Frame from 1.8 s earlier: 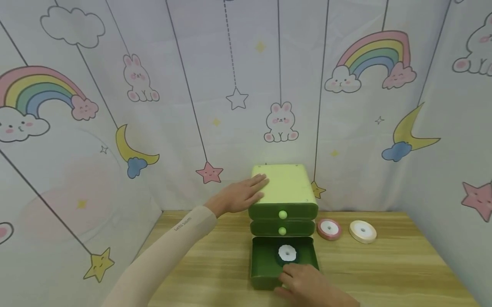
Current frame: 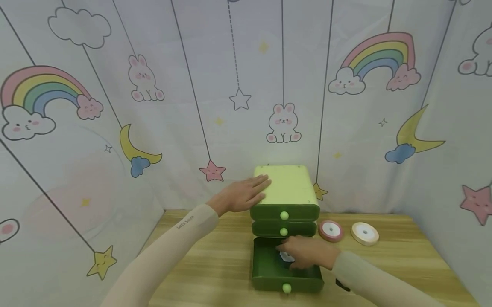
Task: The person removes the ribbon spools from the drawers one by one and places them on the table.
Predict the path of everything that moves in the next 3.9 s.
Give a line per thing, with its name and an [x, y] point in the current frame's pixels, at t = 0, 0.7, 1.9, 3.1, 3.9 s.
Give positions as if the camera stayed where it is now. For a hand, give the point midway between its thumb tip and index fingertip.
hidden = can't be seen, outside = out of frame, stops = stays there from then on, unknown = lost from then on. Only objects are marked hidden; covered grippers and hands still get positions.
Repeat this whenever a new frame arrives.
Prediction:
dark green ribbon spool: [288, 257] [287, 257] [289, 255] [317, 246] [347, 234]
right hand: [279, 258] [276, 258] [277, 257] [303, 244] [331, 232]

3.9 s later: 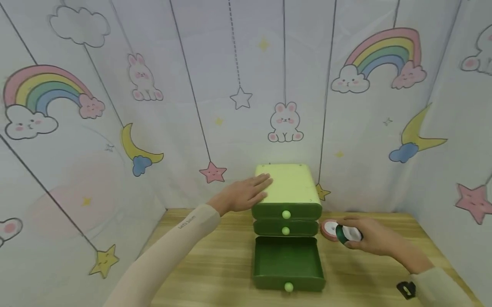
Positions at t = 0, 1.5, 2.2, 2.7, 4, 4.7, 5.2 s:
dark green ribbon spool: [349, 235] [398, 232] stops
right hand: [333, 233] [384, 228] [383, 229] [378, 227] [321, 247] [293, 279] [276, 295]

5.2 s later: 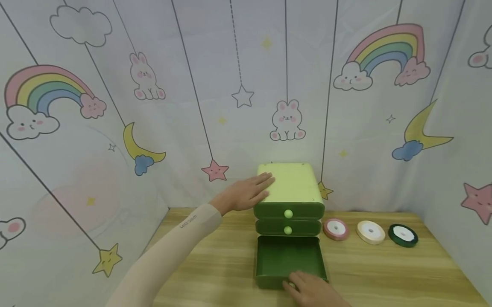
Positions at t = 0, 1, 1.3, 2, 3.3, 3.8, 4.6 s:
green plastic drawer with round knob: [291, 263] [290, 262] [291, 262] [292, 258] [290, 246] [289, 244] [289, 241]
right hand: [279, 294] [282, 300] [281, 299] [280, 291] [284, 255] [285, 248] [284, 245]

